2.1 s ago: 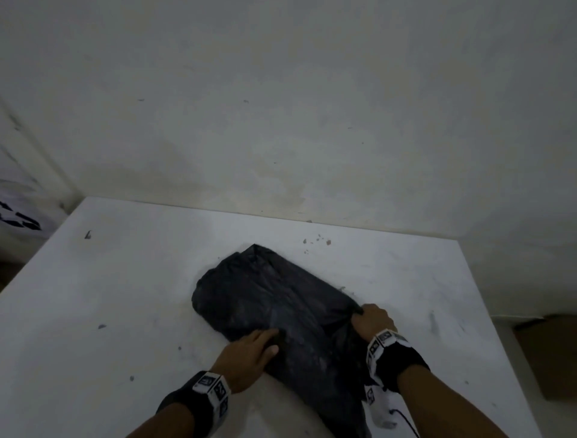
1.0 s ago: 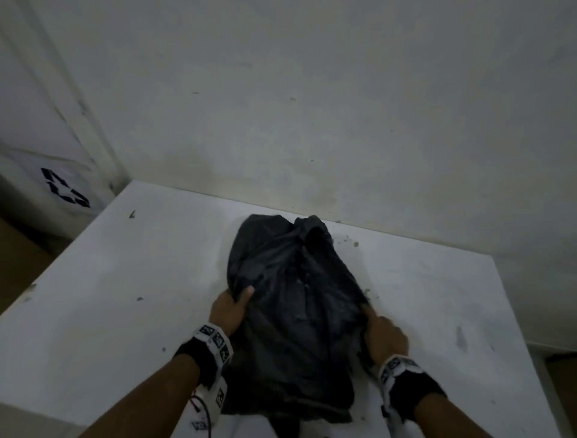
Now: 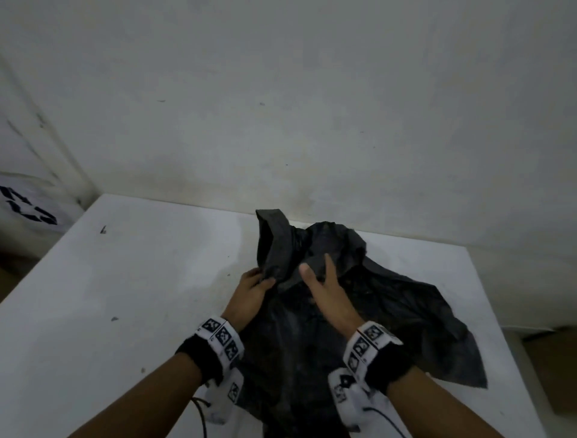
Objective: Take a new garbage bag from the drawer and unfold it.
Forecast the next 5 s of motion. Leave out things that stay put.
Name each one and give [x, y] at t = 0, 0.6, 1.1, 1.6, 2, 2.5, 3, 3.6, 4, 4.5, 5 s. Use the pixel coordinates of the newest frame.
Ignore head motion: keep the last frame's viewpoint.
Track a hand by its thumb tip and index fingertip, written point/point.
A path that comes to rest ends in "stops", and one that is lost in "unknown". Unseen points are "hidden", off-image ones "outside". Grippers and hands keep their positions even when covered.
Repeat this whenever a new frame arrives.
black garbage bag: [311, 321] [297, 324] [299, 324] [309, 321] [312, 319] [309, 300] [283, 291] [263, 268] [283, 294] [281, 316] [271, 312]
left hand: [276, 274]/[278, 271] [217, 281]/[198, 274] [264, 345]/[278, 321] [271, 346]/[264, 339] [310, 422]/[317, 380] [307, 334]/[297, 347] [248, 256]/[255, 271] [185, 198]/[190, 195] [225, 235]/[202, 212] [298, 291]/[283, 300] [269, 260]/[267, 274]
right hand: [299, 265]/[324, 252] [396, 272]/[399, 256] [320, 347]/[318, 322] [364, 352]/[364, 342] [364, 367]/[360, 363] [351, 367]/[365, 347] [339, 312]/[336, 308] [367, 265]/[369, 276] [355, 273]/[365, 253] [307, 256]/[317, 251] [296, 288]/[303, 298]

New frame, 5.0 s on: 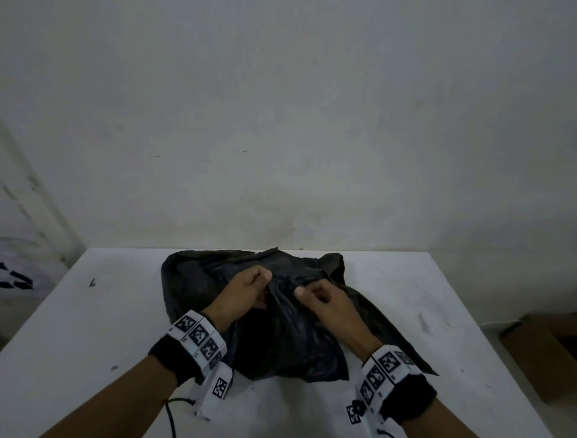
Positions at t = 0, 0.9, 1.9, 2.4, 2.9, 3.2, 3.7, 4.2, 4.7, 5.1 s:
black garbage bag: [279, 316] [278, 326] [289, 329] [299, 326] [293, 321] [302, 322] [309, 325] [311, 325] [309, 311] [314, 325]
left hand: [271, 272]/[271, 284] [199, 316]/[173, 300] [279, 294]/[273, 314] [282, 281]/[273, 294] [231, 270]/[266, 287] [283, 295]/[301, 313] [274, 281]/[301, 284] [303, 306]/[303, 303] [269, 266]/[286, 258] [278, 257]/[297, 260]
right hand: [297, 290]/[304, 299] [367, 329]/[371, 319] [281, 285]/[274, 299] [275, 297]/[285, 297] [337, 275]/[310, 284] [285, 290]/[282, 306] [345, 278]/[312, 286] [314, 288]/[307, 295] [363, 261]/[332, 254] [325, 271]/[381, 247]

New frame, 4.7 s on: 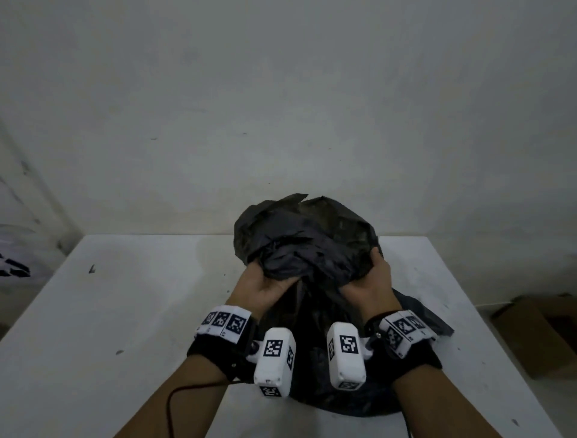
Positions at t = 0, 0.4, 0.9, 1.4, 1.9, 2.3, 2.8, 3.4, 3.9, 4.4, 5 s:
black garbage bag: [314, 294] [319, 306] [320, 333] [327, 298] [328, 283] [338, 280] [331, 292] [333, 288] [386, 302] [540, 378] outside
left hand: [273, 249]/[290, 242] [283, 240]/[302, 243] [271, 239]/[264, 266] [316, 233]/[323, 255] [246, 200]/[282, 206] [235, 187]/[248, 196] [297, 246]/[331, 281] [263, 221]/[279, 224] [311, 233]/[324, 240] [484, 301]/[516, 337] outside
right hand: [367, 243]/[336, 238] [329, 253]/[385, 229] [342, 238]/[331, 252] [345, 195]/[352, 210] [406, 193]/[373, 206] [406, 225]/[394, 225] [358, 216]/[337, 223] [407, 221]/[399, 216] [505, 253]/[483, 245] outside outside

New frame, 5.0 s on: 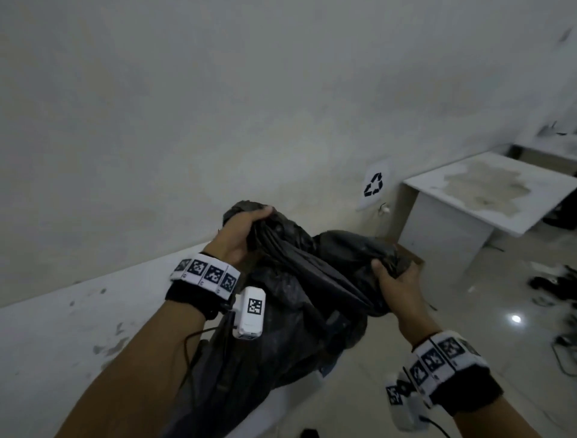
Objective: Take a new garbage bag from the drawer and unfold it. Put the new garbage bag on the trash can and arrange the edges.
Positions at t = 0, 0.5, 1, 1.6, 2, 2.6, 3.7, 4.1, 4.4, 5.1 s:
black garbage bag: [293, 307] [309, 239] [319, 214] [358, 236] [346, 241] [318, 265] [311, 348] [304, 347] [304, 349] [304, 329]
left hand: [273, 209]/[280, 219] [261, 178]/[260, 187] [288, 177]/[283, 185] [327, 254]/[342, 260] [297, 260]/[300, 246] [291, 297]/[300, 273] [307, 359]/[289, 369] [311, 359]/[293, 380] [307, 358]/[295, 369] [288, 364]/[285, 362]
right hand: [371, 254]/[394, 256] [371, 190]/[377, 188] [356, 159]/[352, 160] [361, 191]/[352, 201] [354, 191]/[342, 194] [333, 233]/[318, 239] [319, 342]/[306, 346] [314, 335]/[306, 319] [316, 346]/[319, 343] [322, 299]/[317, 304]

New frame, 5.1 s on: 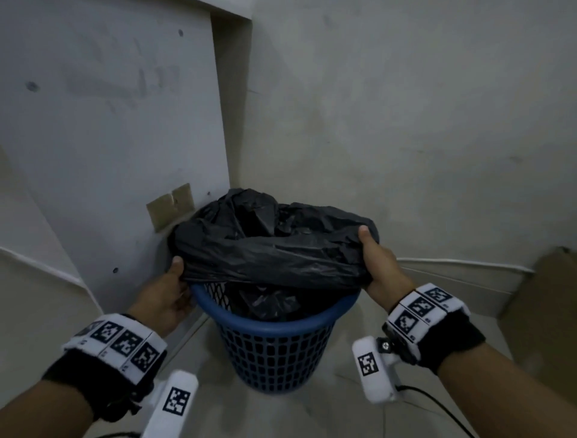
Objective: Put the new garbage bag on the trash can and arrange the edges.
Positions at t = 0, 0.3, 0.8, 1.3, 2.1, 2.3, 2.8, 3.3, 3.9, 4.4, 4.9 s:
black garbage bag: [273, 246] [271, 260] [285, 265] [282, 268] [286, 285] [287, 285] [286, 281] [281, 276] [267, 261] [268, 264] [260, 263]
blue mesh trash basket: [275, 341] [275, 341] [275, 341] [275, 341] [275, 341] [275, 341] [275, 341] [297, 369] [290, 352] [271, 353] [268, 349]
left hand: [182, 256]/[198, 264] [173, 271]/[200, 281] [198, 276]/[232, 281] [191, 280]/[229, 286] [188, 304]/[233, 303] [191, 311]/[240, 312] [238, 327]/[257, 347] [283, 311]/[287, 315] [269, 287]/[278, 299] [241, 293]/[250, 292] [212, 270]/[218, 279]
right hand: [358, 224]/[353, 245] [361, 234]/[366, 249] [382, 261]/[367, 272] [381, 256]/[373, 272] [383, 277]/[373, 275] [384, 277]/[369, 280] [384, 272]/[378, 280] [372, 274]/[361, 277] [320, 278]/[314, 278] [331, 313]/[326, 312] [341, 252]/[330, 271]

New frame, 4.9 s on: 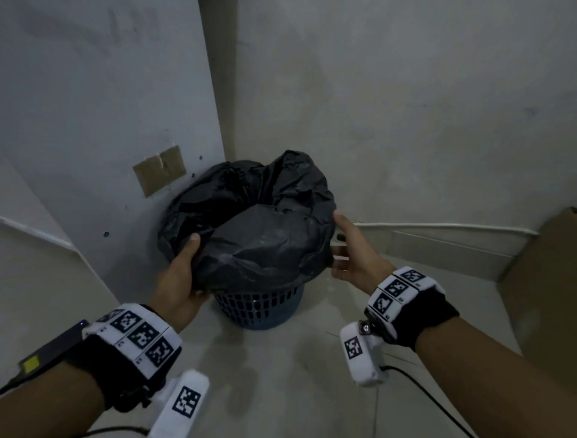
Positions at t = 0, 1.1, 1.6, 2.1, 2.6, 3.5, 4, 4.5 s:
black garbage bag: [252, 224] [244, 222] [264, 234] [271, 230] [265, 233] [258, 227] stops
left hand: [201, 230]/[210, 241] [211, 258]/[216, 258] [219, 247]/[225, 251] [247, 236]/[248, 257] [222, 241]/[230, 258] [262, 266]/[259, 261] [269, 267]/[269, 263] [251, 263]/[242, 267]
right hand: [336, 212]/[325, 232] [300, 216]/[317, 214] [357, 196]/[353, 212] [327, 224]/[329, 231] [350, 216]/[352, 240] [293, 248]/[289, 251] [270, 279]/[275, 289] [272, 262]/[282, 259]

